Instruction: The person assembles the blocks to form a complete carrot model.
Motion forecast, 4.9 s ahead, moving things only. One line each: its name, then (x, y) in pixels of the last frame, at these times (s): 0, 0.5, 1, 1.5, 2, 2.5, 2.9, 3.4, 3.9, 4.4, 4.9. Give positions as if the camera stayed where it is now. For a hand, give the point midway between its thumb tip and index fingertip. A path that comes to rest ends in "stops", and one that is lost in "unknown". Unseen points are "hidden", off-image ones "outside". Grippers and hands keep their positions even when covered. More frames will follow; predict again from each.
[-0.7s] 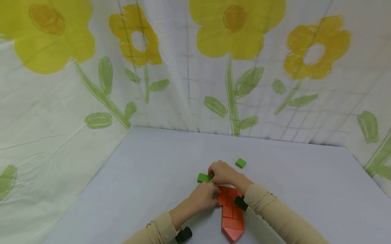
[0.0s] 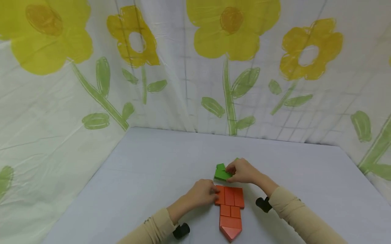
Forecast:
green rectangular block: (223, 176) (230, 180) (230, 182) stops
right hand: (224, 177) (231, 181) (231, 183) (230, 182) (229, 182) (227, 176) (223, 167) (222, 169) (222, 172) (227, 164) (237, 163)

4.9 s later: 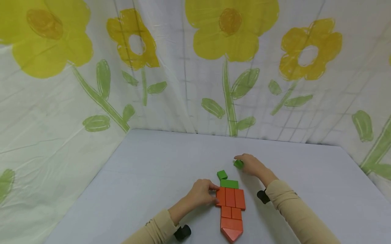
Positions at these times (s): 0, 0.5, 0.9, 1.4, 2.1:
small green square block: (239, 163) (239, 166) (240, 172) (239, 172) (236, 176)
right hand: (238, 164) (239, 168) (238, 172) (237, 172) (234, 176)

